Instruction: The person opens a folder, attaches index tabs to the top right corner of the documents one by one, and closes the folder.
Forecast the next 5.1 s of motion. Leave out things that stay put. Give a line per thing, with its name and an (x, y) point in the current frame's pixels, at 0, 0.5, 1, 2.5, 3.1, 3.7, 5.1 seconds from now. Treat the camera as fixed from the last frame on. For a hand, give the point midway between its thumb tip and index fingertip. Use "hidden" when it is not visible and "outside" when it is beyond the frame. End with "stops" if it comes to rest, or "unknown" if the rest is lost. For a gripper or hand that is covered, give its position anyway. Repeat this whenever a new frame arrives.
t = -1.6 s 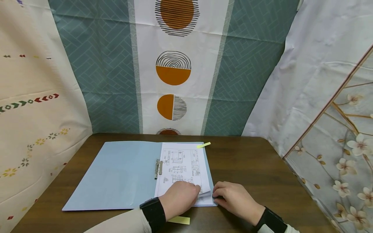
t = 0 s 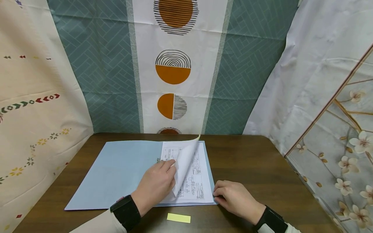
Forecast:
white sheet with technical drawing: (184, 163) (168, 158) (150, 164) (142, 170) (143, 168) (139, 169) (139, 169)
left hand: (171, 174) (152, 175) (132, 182) (130, 193) (135, 183) (159, 195) (174, 223)

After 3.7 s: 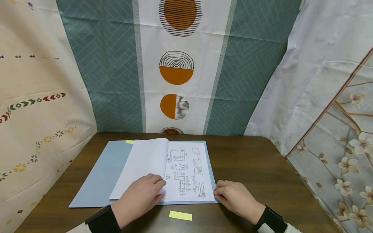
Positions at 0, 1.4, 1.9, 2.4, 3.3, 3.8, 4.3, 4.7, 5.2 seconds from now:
yellow index tab pad: (181, 216) (181, 216) (183, 216) (184, 216) (188, 191) (189, 178) (188, 175) stops
left hand: (162, 192) (176, 221) (174, 218) (177, 219) (181, 193) (182, 179) (184, 176) (184, 176) (187, 177)
right hand: (213, 198) (214, 198) (214, 198) (214, 199) (213, 197) (203, 182) (192, 180) (192, 179) (194, 177)

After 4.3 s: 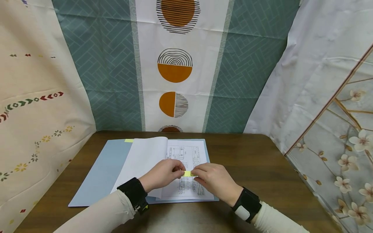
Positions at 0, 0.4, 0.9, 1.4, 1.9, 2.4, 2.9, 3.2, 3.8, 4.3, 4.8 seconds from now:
right hand: (192, 179) (191, 177) (193, 175) (193, 174) (192, 173) (190, 173) (189, 173) (188, 172) (187, 172) (187, 170) (188, 166)

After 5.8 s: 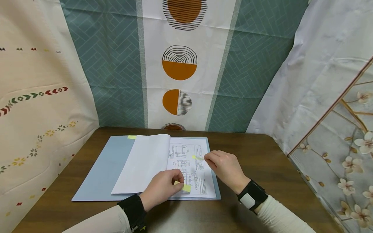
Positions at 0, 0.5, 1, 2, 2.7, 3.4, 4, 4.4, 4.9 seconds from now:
yellow index tab pad: (185, 188) (187, 208) (185, 218) (185, 218) (179, 217) stops
left hand: (181, 186) (182, 205) (179, 214) (178, 216) (186, 191) (180, 173) (177, 174) stops
right hand: (203, 162) (203, 162) (204, 163) (205, 164) (205, 163) (205, 163) (204, 161) (206, 161) (209, 155)

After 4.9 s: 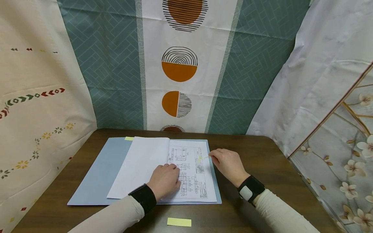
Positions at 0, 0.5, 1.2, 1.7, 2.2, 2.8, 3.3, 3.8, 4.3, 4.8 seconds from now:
yellow index tab: (203, 157) (205, 152) (205, 147) (205, 144) (204, 144) (205, 143) (206, 144) stops
right hand: (209, 158) (211, 151) (211, 146) (209, 142) (207, 142) (208, 142) (208, 145) stops

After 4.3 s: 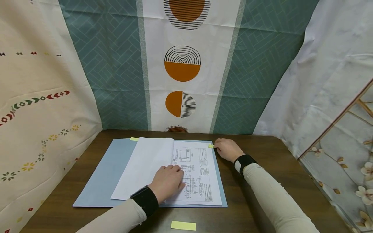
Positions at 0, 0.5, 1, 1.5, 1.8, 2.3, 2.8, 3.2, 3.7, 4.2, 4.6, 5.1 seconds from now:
left hand: (180, 181) (180, 180) (197, 164) (209, 157) (210, 156) (209, 155) (209, 155) (209, 155) (208, 154) (208, 154) (206, 153) (202, 165)
right hand: (214, 149) (214, 149) (214, 149) (214, 149) (215, 149) (214, 149) (215, 149) (214, 149) (214, 149) (214, 149) (214, 149) (215, 159)

